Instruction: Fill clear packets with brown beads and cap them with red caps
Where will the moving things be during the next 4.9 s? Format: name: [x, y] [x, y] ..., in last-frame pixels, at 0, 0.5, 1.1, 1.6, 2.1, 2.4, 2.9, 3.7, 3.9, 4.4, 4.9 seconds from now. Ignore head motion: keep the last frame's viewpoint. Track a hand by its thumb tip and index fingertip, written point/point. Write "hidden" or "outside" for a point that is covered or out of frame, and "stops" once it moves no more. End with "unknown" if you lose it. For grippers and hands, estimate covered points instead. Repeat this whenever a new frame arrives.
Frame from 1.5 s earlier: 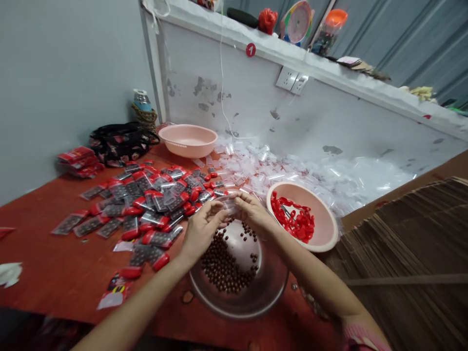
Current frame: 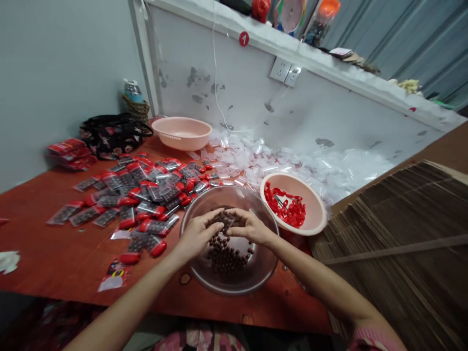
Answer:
clear plastic packet: [225, 221] [236, 222] [223, 216] [228, 219] [223, 221] [229, 222] [225, 229] [226, 227] [220, 229] [208, 216] hidden
red cap: hidden hidden hidden hidden [239, 223] [241, 209] [233, 225] [238, 226] [228, 229] [213, 212] hidden
left hand: [223, 223]/[227, 210] [233, 224]/[235, 216] [225, 215]/[222, 209] [230, 219]/[231, 213] [225, 220]/[229, 213] [228, 224]/[235, 217] [226, 229]/[235, 221] [227, 228]/[235, 220] [223, 231]/[232, 220] [212, 215]/[219, 204] [164, 178]/[163, 168]
right hand: [228, 234]/[224, 216] [241, 228]/[237, 220] [288, 200]/[289, 199] [274, 193]/[275, 190] [234, 216]/[229, 214] [242, 216]/[239, 201] [239, 231]/[233, 223] [244, 221]/[233, 216] [231, 227]/[221, 227] [216, 208]/[212, 208] [226, 184]/[223, 181]

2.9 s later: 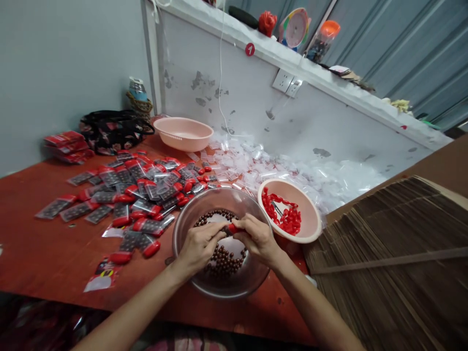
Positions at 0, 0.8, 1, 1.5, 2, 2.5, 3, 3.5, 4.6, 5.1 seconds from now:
clear plastic packet: [222, 232] [224, 230] [218, 231] [206, 218] hidden hidden hidden hidden hidden hidden
red cap: [231, 228] [236, 229] [226, 232] [212, 214] hidden hidden hidden hidden hidden hidden
clear plastic packet: hidden hidden hidden hidden hidden hidden [214, 230] [196, 231] [229, 230] [229, 223]
left hand: [223, 232]/[232, 224] [225, 232]/[233, 224] [220, 234]/[230, 223] [210, 218]/[218, 206] [164, 177]/[163, 167] [186, 211]/[190, 197] [190, 221]/[197, 209] [187, 222]/[196, 209] [228, 232]/[231, 222] [228, 227]/[230, 220]
right hand: [236, 235]/[231, 226] [243, 225]/[231, 220] [230, 231]/[219, 230] [215, 211]/[211, 210] [225, 187]/[221, 184] [229, 182]/[225, 172] [217, 236]/[216, 229] [191, 243]/[190, 230] [235, 239]/[232, 227] [288, 205]/[288, 206]

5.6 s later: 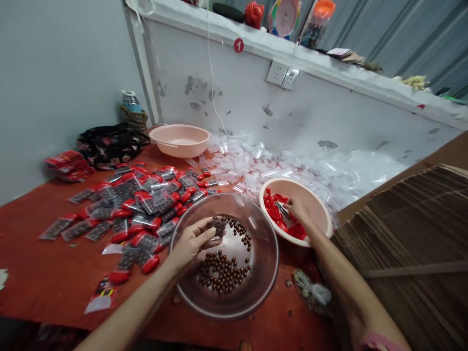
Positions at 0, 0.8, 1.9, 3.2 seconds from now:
red cap: hidden [238, 242] [226, 219] [222, 233]
left hand: [217, 230]/[221, 219] [219, 237]/[227, 226] [217, 232]/[221, 222] [217, 239]/[225, 228]

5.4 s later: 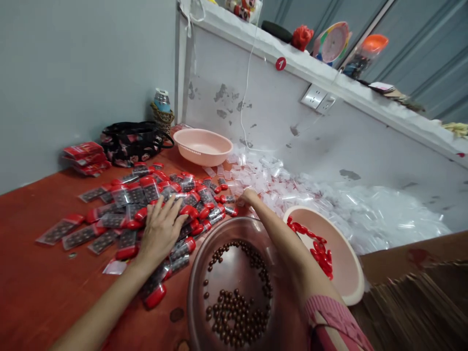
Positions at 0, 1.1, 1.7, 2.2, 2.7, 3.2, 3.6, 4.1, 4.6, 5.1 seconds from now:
clear plastic packet: hidden hidden [237, 302] [268, 287] [253, 283] [258, 288] [253, 289] [256, 289] [258, 285] [252, 297]
red cap: hidden hidden hidden hidden hidden hidden hidden [290, 247] [282, 262] [259, 288]
left hand: [185, 215]/[183, 200] [222, 281]/[226, 261] [225, 286]/[233, 262] [264, 293]/[264, 276] [256, 281]/[250, 269] [265, 290]/[255, 273] [258, 288]/[253, 274] [261, 290]/[260, 275] [259, 289]/[262, 275] [255, 301]/[262, 296]
right hand: [238, 201]/[241, 200] [239, 296]/[229, 294] [245, 320]/[234, 286] [271, 313]/[267, 275] [307, 245]/[305, 245] [292, 240]/[295, 243] [311, 238]/[305, 232] [301, 263]/[285, 255] [279, 287]/[273, 268] [261, 307]/[269, 297]

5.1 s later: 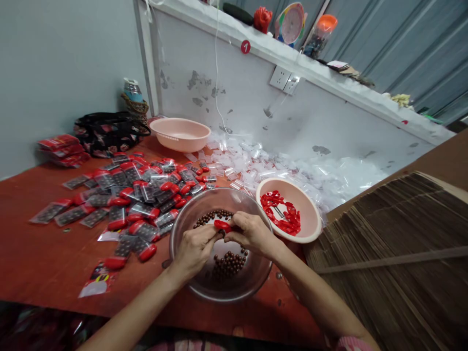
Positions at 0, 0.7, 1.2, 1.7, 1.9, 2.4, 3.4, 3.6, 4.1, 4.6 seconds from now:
clear plastic packet: [219, 234] [219, 235] [217, 227] [214, 226] [203, 217] hidden hidden hidden hidden hidden
red cap: [223, 226] [222, 225] [222, 217] [216, 213] [207, 204] hidden hidden hidden hidden hidden
clear plastic packet: hidden hidden hidden hidden hidden hidden [229, 269] [229, 269] [220, 259] [217, 254]
left hand: [220, 235]/[228, 233] [222, 235]/[221, 246] [216, 222]/[221, 219] [217, 220]/[218, 216] [204, 211]/[204, 205] [168, 194]/[167, 180] [187, 248]/[168, 226] unknown
right hand: [224, 238]/[231, 232] [223, 244]/[225, 228] [219, 243]/[221, 206] [211, 235]/[215, 206] [208, 237]/[213, 192] [218, 171]/[213, 169] [225, 238]/[223, 241] [230, 246]/[223, 243] [227, 255]/[219, 250] [224, 250]/[217, 250]

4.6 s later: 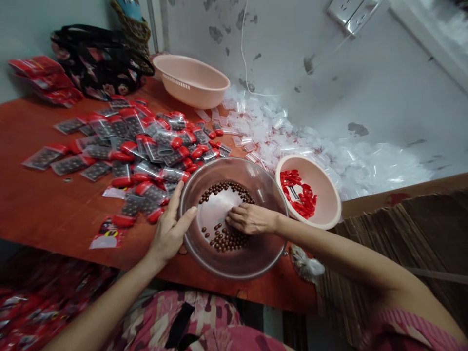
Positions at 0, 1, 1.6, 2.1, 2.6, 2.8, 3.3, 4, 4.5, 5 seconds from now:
clear plastic packet: [230, 229] [225, 219] [238, 198] [241, 206] [236, 199] [238, 200] [231, 207] [235, 206] [239, 207] [233, 206]
red cap: hidden hidden hidden hidden [304, 172] [304, 173] [242, 213] [245, 201] [249, 203] [243, 206]
left hand: [194, 207]/[182, 181] [196, 212]/[192, 183] [237, 204]/[237, 192] [240, 209]/[238, 199] [232, 193]/[236, 190] [227, 187]/[238, 191] [236, 207]/[240, 197] [232, 206]/[239, 196] [234, 209]/[244, 197] [231, 211]/[241, 199]
right hand: [236, 225]/[228, 223] [229, 225]/[220, 206] [275, 182]/[270, 176] [298, 183]/[297, 184] [302, 173]/[303, 172] [300, 173]/[302, 162] [250, 218]/[240, 210] [252, 206]/[240, 195] [254, 210]/[245, 195] [247, 215]/[242, 199]

